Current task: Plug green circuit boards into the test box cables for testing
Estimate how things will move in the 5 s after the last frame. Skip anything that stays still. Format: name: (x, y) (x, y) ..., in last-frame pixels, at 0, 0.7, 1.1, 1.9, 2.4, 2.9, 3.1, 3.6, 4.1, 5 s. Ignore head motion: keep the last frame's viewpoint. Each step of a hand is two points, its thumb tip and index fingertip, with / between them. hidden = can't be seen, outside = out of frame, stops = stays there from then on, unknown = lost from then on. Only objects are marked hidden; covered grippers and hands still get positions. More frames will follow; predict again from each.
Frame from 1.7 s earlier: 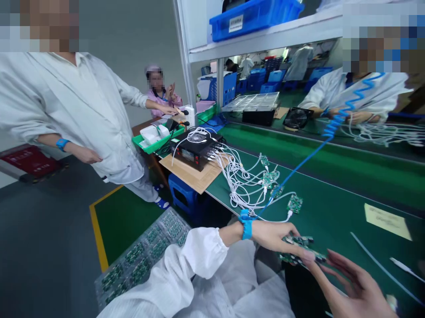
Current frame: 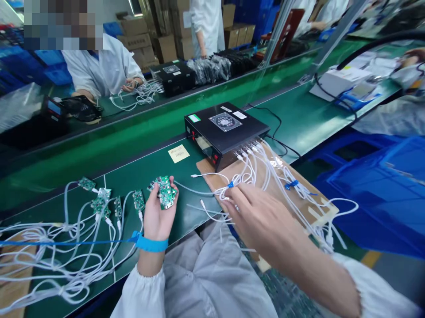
stack of green circuit boards: (165, 192) (167, 197) (163, 198) (162, 186) (167, 178) (169, 177) (167, 178) (165, 180) stops
white test cable: (210, 174) (207, 173) (210, 176) (211, 179) (205, 186) (208, 185) (210, 183) (209, 184) (212, 182) (213, 180)
translucent grey tube: (193, 190) (193, 190) (186, 193) (192, 177) (192, 187) (195, 187) (201, 184) (201, 186) (204, 184) (207, 180)
left hand: (158, 183)/(163, 179) (160, 188)/(165, 186) (157, 189)/(160, 188) (155, 179)/(160, 176) (165, 170)/(170, 167) (167, 170)/(173, 167) (172, 169)/(174, 166) (178, 170)/(171, 170) stops
right hand: (229, 201)/(228, 208) (205, 177)/(204, 178) (188, 196)/(190, 191) (195, 180)/(192, 179) (195, 187)/(187, 184) (200, 187)/(192, 182) (203, 185)/(195, 181) (202, 185)/(195, 181) (203, 185)/(196, 181) (202, 181)/(198, 177)

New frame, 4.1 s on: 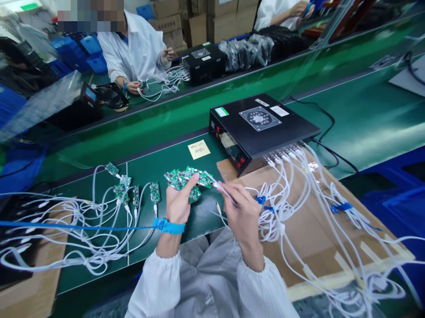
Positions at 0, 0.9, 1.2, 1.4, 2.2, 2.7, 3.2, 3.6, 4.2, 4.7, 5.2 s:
stack of green circuit boards: (181, 183) (180, 181) (180, 182) (181, 183) (180, 182) (187, 188) (187, 191) (190, 193) (194, 195) (196, 194) (182, 179)
white test cable: (234, 189) (235, 186) (235, 187) (236, 187) (233, 183) (233, 179) (232, 180) (232, 181) (234, 183) (233, 182) (221, 184)
left hand: (200, 173)/(195, 171) (197, 173)/(192, 170) (200, 172)/(194, 174) (200, 172)/(195, 176) (200, 171)/(195, 174) (205, 179)/(197, 180) (204, 179)/(197, 180) (206, 183)/(200, 181) (207, 184)/(202, 180) (207, 185)/(205, 180) (196, 176)/(190, 175)
right hand: (223, 191)/(215, 185) (222, 187)/(218, 181) (221, 188)/(217, 183) (223, 188)/(217, 184) (219, 185)/(219, 170) (207, 186)/(202, 182) (208, 190)/(201, 183) (208, 190)/(202, 183) (208, 186)/(202, 182) (210, 185)/(204, 180) (225, 189)/(222, 181)

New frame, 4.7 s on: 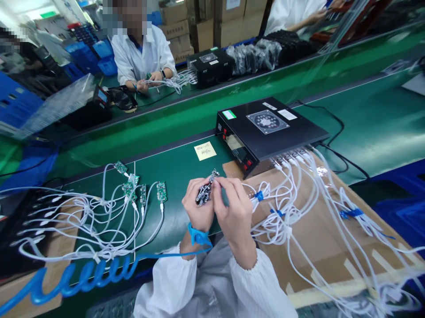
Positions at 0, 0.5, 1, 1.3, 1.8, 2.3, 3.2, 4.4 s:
stack of green circuit boards: (203, 193) (189, 179) (184, 190) (186, 197) (207, 194) (203, 192) (200, 196) (203, 198)
green circuit board: (214, 177) (205, 174) (204, 188) stops
white test cable: (240, 184) (229, 185) (237, 180) stops
translucent grey tube: hidden (224, 191) (238, 201) stops
white test cable: hidden (226, 216) (228, 218) (236, 222) (242, 225) (248, 222) (241, 225) (244, 225)
left hand: (215, 186)/(212, 180) (203, 176)/(197, 175) (198, 188)/(187, 182) (186, 181)/(188, 177) (209, 184)/(206, 173) (220, 187)/(211, 180) (218, 195)/(210, 197) (223, 200)/(217, 204)
right hand: (218, 185)/(212, 180) (233, 189)/(230, 182) (227, 219)/(224, 217) (234, 222)/(228, 220) (239, 226)/(234, 223) (245, 225)/(241, 219) (239, 227)/(231, 221) (241, 222)/(236, 220)

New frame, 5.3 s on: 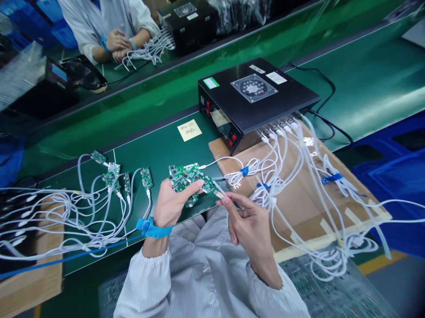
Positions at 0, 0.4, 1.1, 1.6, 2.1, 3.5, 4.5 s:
stack of green circuit boards: (184, 179) (184, 180) (188, 182) (200, 187) (207, 192) (219, 199) (234, 220)
green circuit board: (205, 183) (204, 184) (209, 193) (220, 199) (223, 206) (239, 212) (283, 212)
white test cable: (224, 201) (223, 202) (225, 216) (233, 224) (234, 230) (249, 238) (271, 243)
left hand: (204, 179)/(199, 185) (202, 181)/(196, 187) (205, 183)/(200, 181) (210, 186)/(215, 186) (223, 202)/(219, 192) (240, 202)/(234, 202) (261, 246)/(254, 220)
right hand: (222, 196)/(220, 197) (219, 198)/(217, 199) (240, 195)/(234, 189) (235, 196)/(230, 186) (232, 202)/(228, 195) (245, 209)/(239, 209) (301, 203)/(295, 197)

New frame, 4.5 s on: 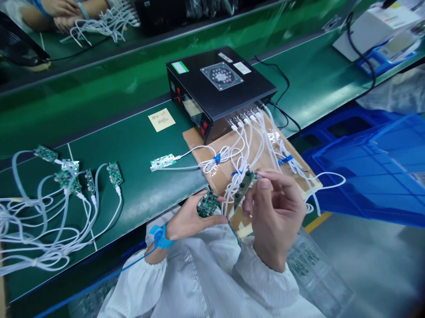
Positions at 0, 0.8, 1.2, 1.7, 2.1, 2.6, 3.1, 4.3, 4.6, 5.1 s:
stack of green circuit boards: (208, 204) (187, 203) (189, 207) (197, 213) (199, 218) (194, 226) (163, 186) (175, 183) (173, 186) (173, 187)
green circuit board: (244, 188) (188, 178) stops
white test cable: (229, 215) (204, 206) stops
white test cable: hidden hidden hidden hidden hidden hidden hidden (226, 166) (242, 156) (212, 167)
left hand: (231, 223)/(226, 201) (202, 200)/(197, 187) (202, 202)/(197, 191) (223, 223)/(203, 196) (224, 228)/(206, 204) (215, 226)/(210, 222) (178, 179)/(178, 176) (191, 175)/(185, 182) (190, 179)/(184, 173) (187, 181)/(182, 172)
right hand: (258, 179)/(254, 175) (227, 216)/(212, 205) (233, 209)/(220, 201) (245, 209)/(227, 197) (244, 204)/(232, 199) (239, 211)/(222, 196) (211, 190)/(206, 189) (219, 164)/(214, 163) (241, 156)/(231, 149) (217, 167)/(212, 162)

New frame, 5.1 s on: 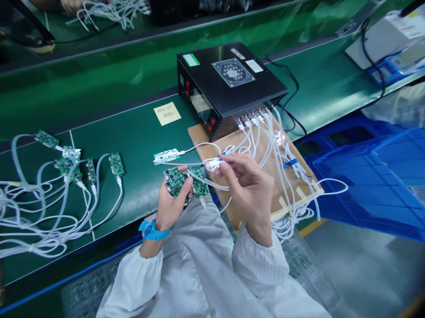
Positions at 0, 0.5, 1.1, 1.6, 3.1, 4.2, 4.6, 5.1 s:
stack of green circuit boards: (176, 182) (177, 186) (165, 183) (169, 182) (165, 184) (175, 181) (175, 185) (176, 176)
white test cable: (219, 164) (204, 194) (205, 201) (209, 197) (211, 198) (221, 188) (222, 190) (216, 181)
left hand: (192, 177)/(186, 168) (170, 172)/(179, 166) (164, 168)/(170, 165) (172, 168)/(175, 163) (170, 170)/(164, 169) (190, 175)/(169, 162) (196, 183)/(175, 173) (195, 174)/(179, 166)
right hand: (224, 165)/(220, 159) (204, 197)/(198, 190) (204, 203)/(205, 200) (207, 199)/(208, 195) (209, 197)/(210, 201) (221, 191)/(219, 191) (221, 191)/(218, 189) (215, 183)/(210, 179)

